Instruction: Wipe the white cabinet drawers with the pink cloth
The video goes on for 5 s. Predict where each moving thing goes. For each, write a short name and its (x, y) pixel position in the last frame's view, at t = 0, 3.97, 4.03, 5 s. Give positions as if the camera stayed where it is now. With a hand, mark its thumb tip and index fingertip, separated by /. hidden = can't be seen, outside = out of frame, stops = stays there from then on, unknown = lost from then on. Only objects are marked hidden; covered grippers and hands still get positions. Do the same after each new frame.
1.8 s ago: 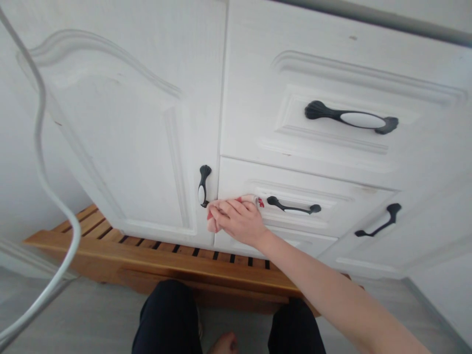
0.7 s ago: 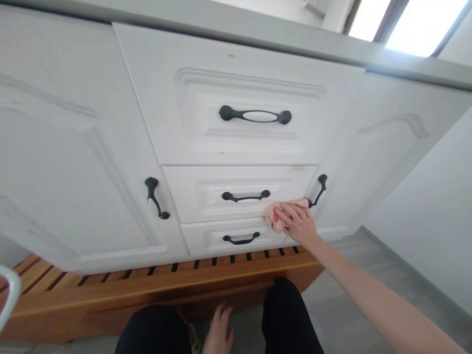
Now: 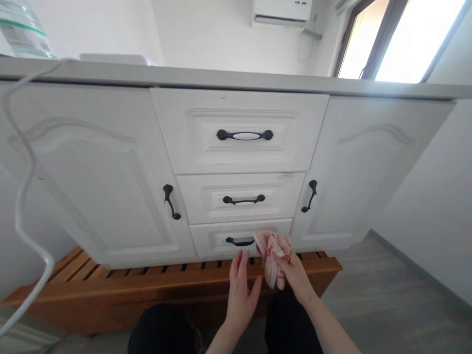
pink cloth: (272, 256) (190, 258) (187, 270) (209, 236)
white drawer with black handle: (239, 239) (241, 285) (242, 285) (239, 288)
left hand: (251, 274)/(246, 254) (264, 331)/(266, 339) (264, 331)/(266, 338) (262, 335)/(266, 333)
right hand: (274, 252)/(272, 241) (198, 262)/(193, 257) (194, 277)/(188, 273) (205, 252)/(206, 257)

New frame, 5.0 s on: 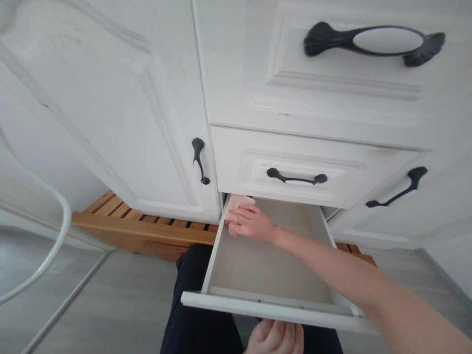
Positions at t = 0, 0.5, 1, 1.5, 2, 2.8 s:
pink cloth: (237, 209) (280, 215) (324, 221) (311, 268) (236, 203) (254, 204)
left hand: (292, 325)/(297, 325) (293, 328)/(297, 326) (293, 336)/(297, 326) (295, 338)/(299, 325) (294, 324)/(295, 325) (295, 327)/(294, 328)

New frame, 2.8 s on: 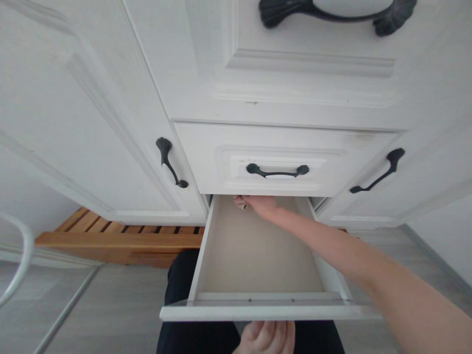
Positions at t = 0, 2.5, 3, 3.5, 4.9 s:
pink cloth: (241, 203) (246, 278) (308, 276) (267, 267) hidden
white drawer with black handle: (264, 273) (264, 274) (263, 272) (275, 270) (265, 255)
left hand: (290, 321)/(288, 322) (288, 328)/(289, 326) (288, 330)/(291, 325) (287, 327)/(292, 319) (283, 311)/(290, 298)
right hand: (246, 203)/(240, 206) (251, 289)/(243, 282) (313, 283)/(307, 278) (266, 286)/(258, 277) unknown

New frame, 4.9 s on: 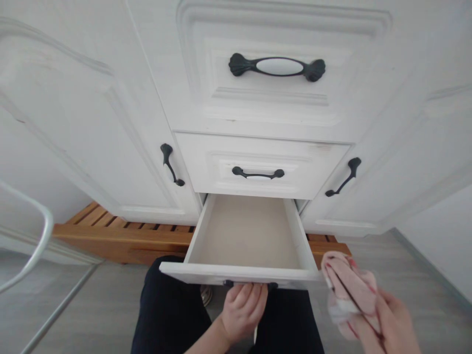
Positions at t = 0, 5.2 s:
white drawer with black handle: (249, 250) (250, 213)
left hand: (261, 300)/(267, 289) (241, 301)/(243, 301)

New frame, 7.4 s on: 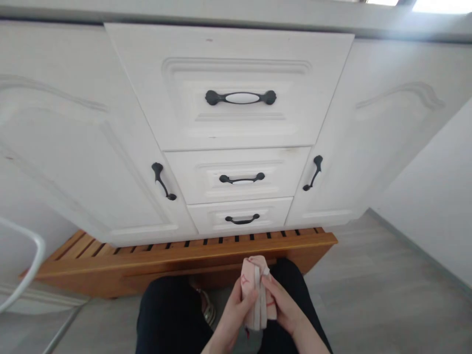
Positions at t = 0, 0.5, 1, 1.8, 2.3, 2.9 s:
pink cloth: (257, 291) (254, 290) (259, 281) (248, 281) (263, 297) (264, 293)
left hand: (255, 290)/(252, 273) (247, 285)/(244, 268) (256, 293)/(252, 279) (252, 283)/(250, 276) (249, 244)/(243, 223) (251, 193)/(252, 191)
right hand: (263, 278)/(255, 273) (258, 283)/(254, 272) (261, 283)/(262, 279) (259, 307)/(253, 277) (263, 284)/(261, 281) (268, 282)/(264, 277)

